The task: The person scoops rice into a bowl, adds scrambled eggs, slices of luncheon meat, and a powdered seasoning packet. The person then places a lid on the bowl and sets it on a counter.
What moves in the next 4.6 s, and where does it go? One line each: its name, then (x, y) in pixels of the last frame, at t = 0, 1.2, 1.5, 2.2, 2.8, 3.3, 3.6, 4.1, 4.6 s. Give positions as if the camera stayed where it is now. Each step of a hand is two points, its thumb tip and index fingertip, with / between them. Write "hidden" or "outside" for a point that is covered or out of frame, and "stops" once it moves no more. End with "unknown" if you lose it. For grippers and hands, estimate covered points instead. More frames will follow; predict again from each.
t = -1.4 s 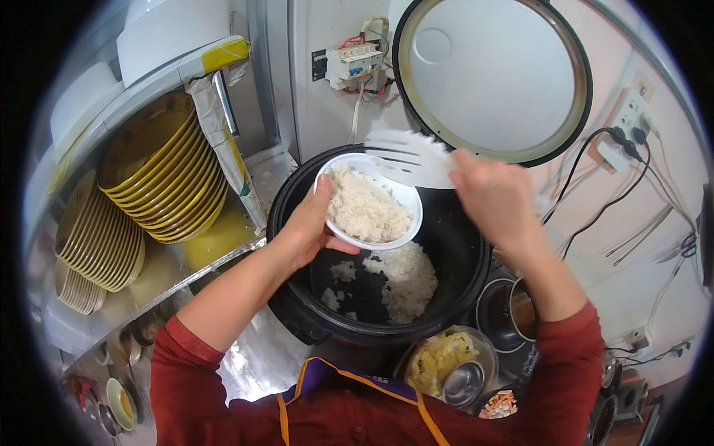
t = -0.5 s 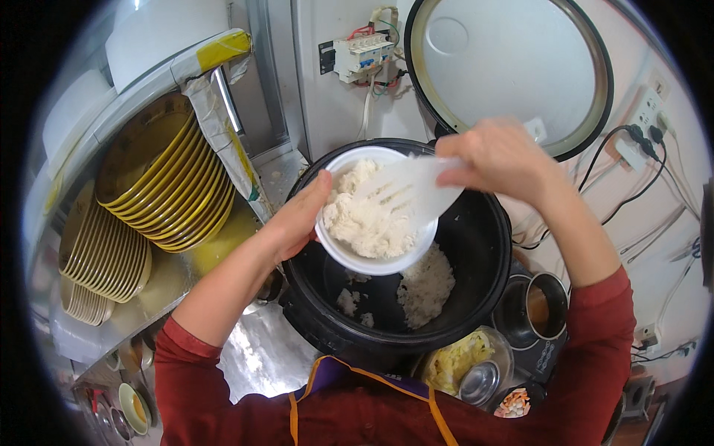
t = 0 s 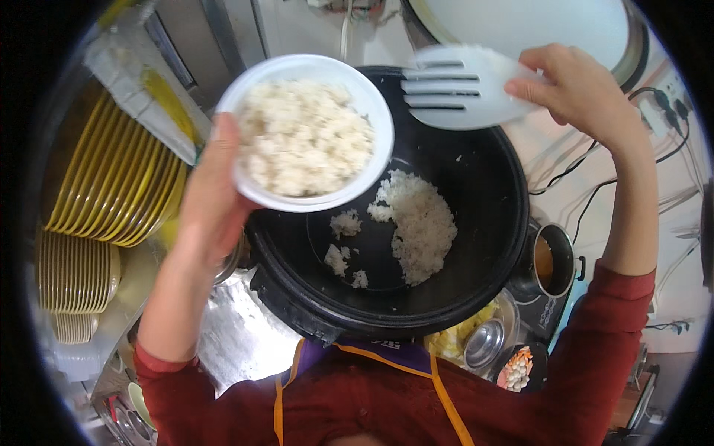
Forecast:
white round plastic bowl: (303, 133) (358, 136) (352, 139) (374, 124) (369, 136) (355, 135) (388, 144) (347, 112) (361, 140)
white slotted rice paddle: (474, 87) (406, 71) (414, 132) (400, 130) (435, 72) (452, 118) (432, 135) (483, 113) (409, 86)
left hand: (224, 112)/(259, 121) (270, 94)/(323, 108) (271, 106)/(315, 115) (291, 88)/(337, 106) (281, 99)/(319, 101) (265, 101)/(308, 109) (304, 90)/(348, 101) (266, 72)/(302, 87) (272, 109)/(313, 111)
right hand: (482, 89)/(509, 84) (486, 94)/(483, 75) (471, 131)/(493, 137) (435, 129)/(458, 145) (491, 93)/(519, 92) (490, 118)/(510, 105) (470, 122)/(476, 102) (530, 108)/(541, 94) (456, 88)/(479, 76)

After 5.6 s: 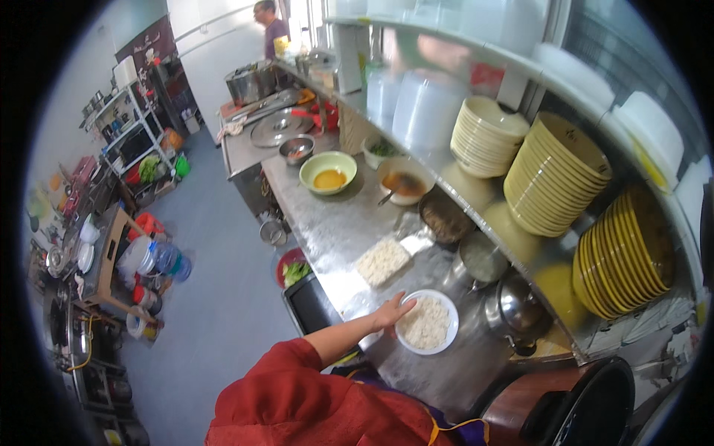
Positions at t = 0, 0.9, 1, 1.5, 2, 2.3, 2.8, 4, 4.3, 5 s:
hinged rice cooker lid: hidden outside (606, 443) outside outside outside hidden hidden hidden hidden
clear rectangular plastic lid: hidden hidden hidden hidden hidden hidden (414, 8) (427, 6) (301, 129) (380, 260)
left hand: (413, 303)/(404, 292) (454, 31)/(453, 26) (467, 35)/(467, 29) (406, 279)/(405, 272) (422, 313)/(420, 307) (403, 311)/(405, 316) (293, 297)/(293, 296) (246, 291)/(247, 294) (260, 238)/(270, 232) (343, 270)/(348, 266)

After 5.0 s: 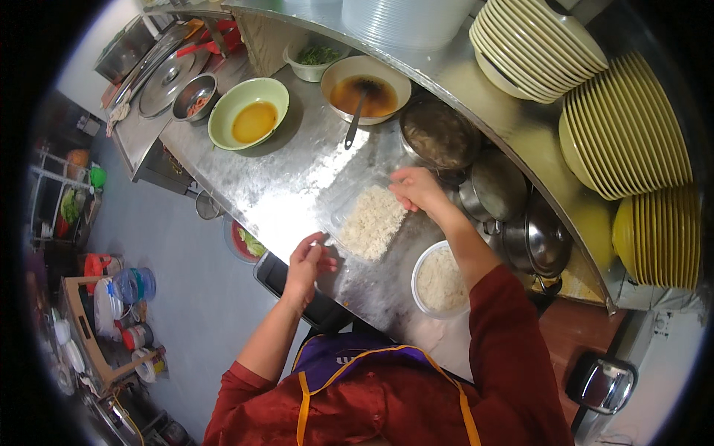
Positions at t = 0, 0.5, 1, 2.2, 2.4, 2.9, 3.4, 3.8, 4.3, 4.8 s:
white round plastic bowl: (443, 280) (443, 280) (443, 280) (443, 280) (443, 280) (443, 280) (404, 292) (204, 377) outside outside
clear rectangular plastic lid: (363, 212) (368, 217) (365, 217) (365, 211) (365, 207) (374, 200) (374, 200) hidden hidden hidden
clear rectangular container of rice: (371, 223) (370, 220) (366, 219) (368, 207) (368, 207) (368, 207) (368, 207) hidden hidden hidden
left hand: (321, 246)/(323, 234) (323, 232)/(330, 223) (329, 227)/(325, 217) (375, 245)/(341, 192) (378, 237)/(341, 184) (379, 241)/(364, 192) (381, 286)/(380, 270) (199, 371)/(208, 349) outside/(167, 439) outside
right hand: (392, 189)/(392, 181) (402, 202)/(395, 189) (395, 206)/(395, 192) (376, 192)/(373, 172) (373, 196)/(369, 168) (436, 206)/(432, 190) (446, 271)/(439, 253) (207, 334)/(204, 323) (157, 320)/(164, 322) (171, 436)/(174, 434)

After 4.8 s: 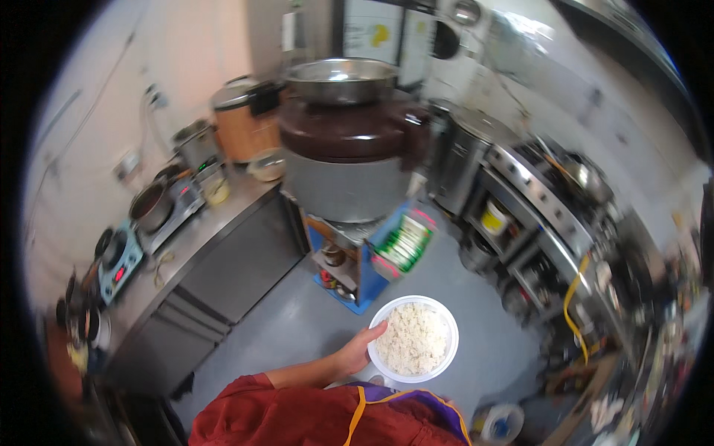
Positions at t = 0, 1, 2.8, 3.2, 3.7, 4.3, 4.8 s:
white round plastic bowl: (413, 339) (401, 187) (510, 285) (329, 242) (209, 165) (235, 85) (289, 60)
metal tongs with red grips: hidden hidden (611, 252) (521, 131) (393, 58) (345, 85) (361, 75)
left hand: (385, 323)/(402, 324) (363, 176)/(356, 172) (468, 286)/(477, 282) (295, 276)/(294, 261) (180, 188)/(186, 185) (208, 87)/(218, 87) (260, 58)/(274, 57)
right hand: (452, 405)/(448, 402) (425, 260)/(422, 259) (613, 279)/(616, 270) (551, 157)/(552, 143) (422, 56)/(419, 42) (371, 79)/(365, 69) (383, 72)/(384, 63)

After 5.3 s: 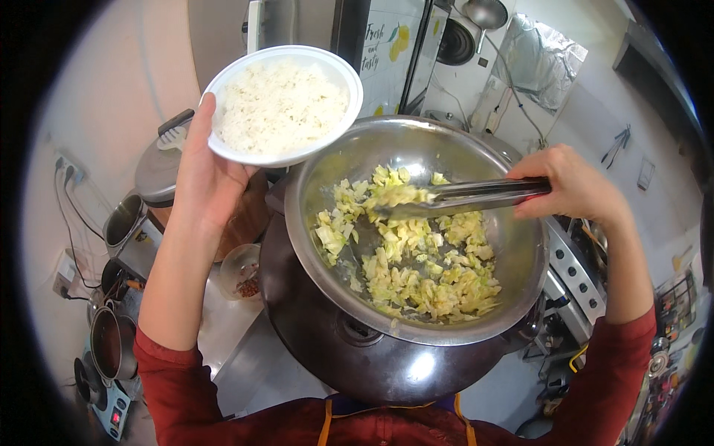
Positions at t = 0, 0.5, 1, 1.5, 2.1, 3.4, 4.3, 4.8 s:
white round plastic bowl: (282, 106) (357, 105) (362, 108) (318, 105) (257, 115) (352, 438) (353, 418) (345, 423)
metal tongs with red grips: (460, 197) (459, 68) (468, 87) (494, 205) (513, 173) outside (413, 429) (410, 442)
left hand: (208, 95)/(241, 92) (265, 58)/(317, 71) (278, 68)/(329, 80) (241, 72)/(281, 82) (166, 107)/(215, 97) (287, 445)/(321, 415) (288, 415)/(320, 394) (278, 429)/(308, 400)
right hand: (526, 212)/(521, 185) (558, 123)/(546, 92) (545, 127)/(540, 103) (551, 223)/(551, 185) (579, 212)/(575, 187) outside/(493, 435) outside/(488, 427) outside/(484, 443)

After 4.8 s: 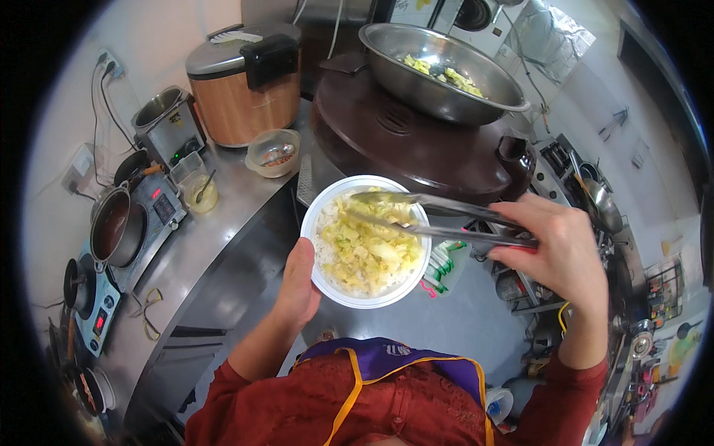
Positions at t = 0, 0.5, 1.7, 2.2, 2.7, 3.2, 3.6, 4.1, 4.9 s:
white round plastic bowl: (366, 242) (327, 235) (321, 231) (309, 228) (297, 222) (357, 269) (501, 309) (594, 305) (620, 348)
metal tongs with red grips: (441, 219) (432, 240) (384, 236) (397, 200) (484, 42) (501, 71) (613, 273) (541, 371) (612, 396)
left hand: (298, 236)/(330, 222) (260, 243)/(296, 217) (256, 239)/(292, 214) (238, 237)/(280, 210) (228, 232)/(266, 208) (310, 259)/(331, 252) (494, 304)/(496, 290) (601, 292)/(595, 290) (625, 332)/(621, 337)
right hand: (510, 254)/(511, 211) (503, 264)/(500, 220) (457, 259)/(455, 212) (459, 248)/(460, 187) (516, 97)/(540, 74) (520, 98)/(535, 99) (608, 302)/(600, 303) (538, 391)/(533, 385) (609, 402)/(615, 409)

